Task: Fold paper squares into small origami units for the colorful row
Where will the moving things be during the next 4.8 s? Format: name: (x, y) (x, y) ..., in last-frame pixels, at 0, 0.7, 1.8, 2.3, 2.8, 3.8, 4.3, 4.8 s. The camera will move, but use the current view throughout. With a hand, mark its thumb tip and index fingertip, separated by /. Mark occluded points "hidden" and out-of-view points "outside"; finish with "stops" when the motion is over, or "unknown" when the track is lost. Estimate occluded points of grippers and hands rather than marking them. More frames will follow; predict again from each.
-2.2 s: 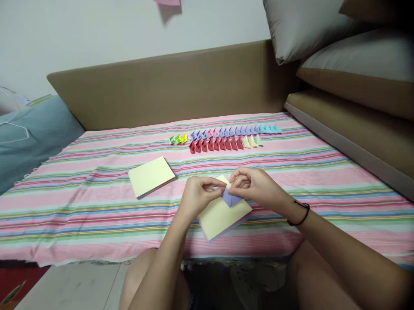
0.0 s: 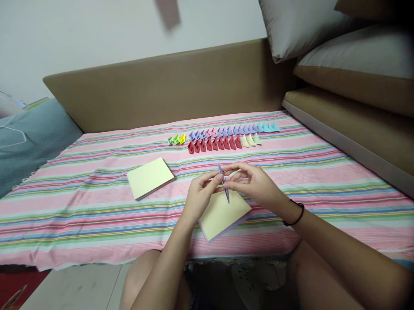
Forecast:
lavender origami paper: (224, 183) (222, 185) (222, 174) (223, 182) (228, 185) (230, 183) (231, 187) (233, 186)
left hand: (225, 175)/(229, 172) (221, 175)/(227, 171) (219, 178)/(218, 170) (231, 186)/(223, 179) (233, 190)/(223, 183) (240, 189)/(237, 187) (239, 186)/(239, 192) (239, 189)/(235, 188)
right hand: (223, 185)/(222, 172) (223, 185)/(221, 173) (231, 173)/(224, 165) (224, 176)/(224, 171) (226, 174)/(228, 178) (228, 170)/(229, 174) (227, 181)/(228, 181) (231, 173)/(231, 178)

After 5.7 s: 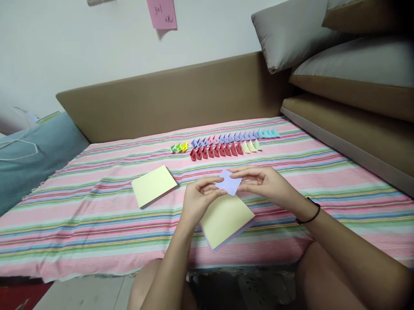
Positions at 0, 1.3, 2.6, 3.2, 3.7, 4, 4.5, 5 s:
left hand: (227, 192)/(223, 180) (229, 190)/(221, 170) (227, 186)/(219, 170) (222, 182)/(220, 173) (222, 182)/(221, 175) (222, 182)/(220, 175) (225, 187)/(228, 181) (226, 186)/(232, 181)
right hand: (237, 189)/(229, 177) (238, 179)/(231, 178) (230, 183)/(231, 178) (230, 178)/(234, 180) (230, 181)/(236, 181) (229, 181)/(236, 175) (228, 186)/(227, 175) (229, 182)/(228, 177)

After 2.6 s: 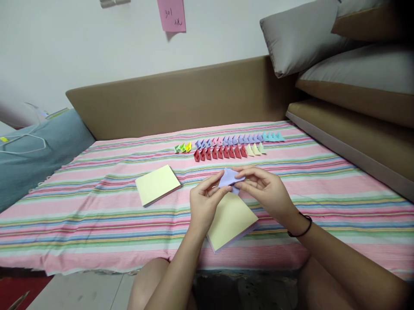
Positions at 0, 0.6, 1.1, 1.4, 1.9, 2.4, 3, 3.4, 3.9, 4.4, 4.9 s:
lavender origami paper: (230, 181) (233, 185) (234, 187) (233, 188) (234, 190) (236, 191) (236, 193) (236, 193) (238, 196) (230, 189) (228, 187)
left hand: (232, 188)/(224, 171) (227, 183)/(226, 174) (227, 184)/(226, 176) (227, 183)/(225, 176) (230, 188)/(233, 183) (231, 188)/(237, 183) (240, 192)/(228, 183) (236, 189)/(235, 187) (239, 194)/(235, 187) (233, 190)/(228, 185) (229, 187)/(225, 184)
right hand: (236, 184)/(237, 180) (236, 180)/(239, 181) (235, 183)/(241, 183) (235, 182)/(241, 177) (233, 187)/(232, 177) (234, 184)/(233, 179) (235, 182)/(234, 186) (234, 181)/(234, 184) (234, 184)/(234, 187) (234, 190)/(233, 182) (240, 177)/(234, 176)

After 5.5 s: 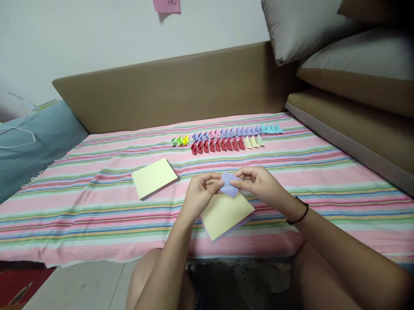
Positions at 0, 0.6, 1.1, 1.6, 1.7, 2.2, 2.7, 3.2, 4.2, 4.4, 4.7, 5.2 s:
lavender origami paper: (230, 184) (231, 185) (227, 190) (231, 177) (233, 178) (224, 181) (228, 180) (230, 174) (228, 172) stops
left hand: (229, 183)/(228, 181) (228, 192)/(230, 180) (224, 177)/(223, 187) (222, 174)/(225, 175) (223, 173)/(225, 171) (221, 176)/(217, 167) (224, 179)/(224, 174) (229, 179)/(229, 169) (224, 175)/(223, 165) (225, 176)/(223, 166) (220, 173)/(218, 165) (221, 174)/(221, 165)
right hand: (231, 184)/(233, 184) (232, 185)/(234, 185) (231, 183)/(226, 176) (233, 180)/(231, 176) (237, 179)/(229, 179) (235, 184)/(228, 190) (235, 185)/(226, 189) (231, 177)/(232, 178) (234, 173)/(238, 175) (234, 174)/(238, 176) (239, 165)/(234, 170) (234, 174)/(237, 171)

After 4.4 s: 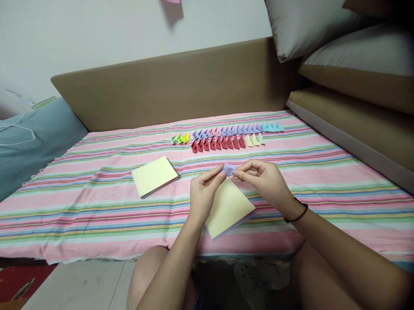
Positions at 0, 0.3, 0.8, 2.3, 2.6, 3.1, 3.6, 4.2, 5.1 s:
lavender origami paper: (228, 171) (226, 170) (227, 169) (226, 179) (231, 181) (235, 181) (226, 176) (223, 181) (225, 178)
left hand: (225, 174)/(223, 164) (220, 171)/(218, 163) (221, 172)/(221, 163) (234, 182)/(226, 174) (234, 181)/(228, 176) (229, 179)/(233, 173) (229, 178)/(226, 172) (223, 174)/(219, 184) (231, 186)/(227, 176)
right hand: (234, 172)/(238, 174) (240, 163)/(234, 168) (235, 172)/(238, 169) (229, 176)/(231, 174) (231, 175)/(231, 178) (234, 174)/(238, 179) (229, 181)/(230, 179) (232, 168)/(230, 176) (230, 176)/(237, 187)

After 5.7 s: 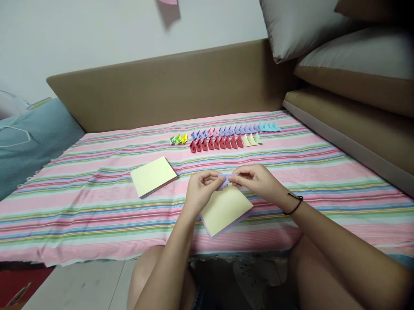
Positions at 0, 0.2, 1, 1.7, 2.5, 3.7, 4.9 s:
lavender origami paper: (224, 181) (225, 180) (247, 201) (260, 208) (244, 178) (251, 192) (255, 206)
left hand: (228, 179)/(225, 179) (227, 177)/(223, 180) (250, 208)/(237, 201) (264, 212)/(254, 211) (247, 183)/(243, 179) (250, 185)/(251, 176) (255, 212)/(250, 197)
right hand: (229, 178)/(234, 187) (227, 181)/(234, 184) (248, 197)/(247, 198) (262, 197)/(256, 197) (248, 184)/(248, 186) (262, 186)/(259, 177) (268, 212)/(262, 203)

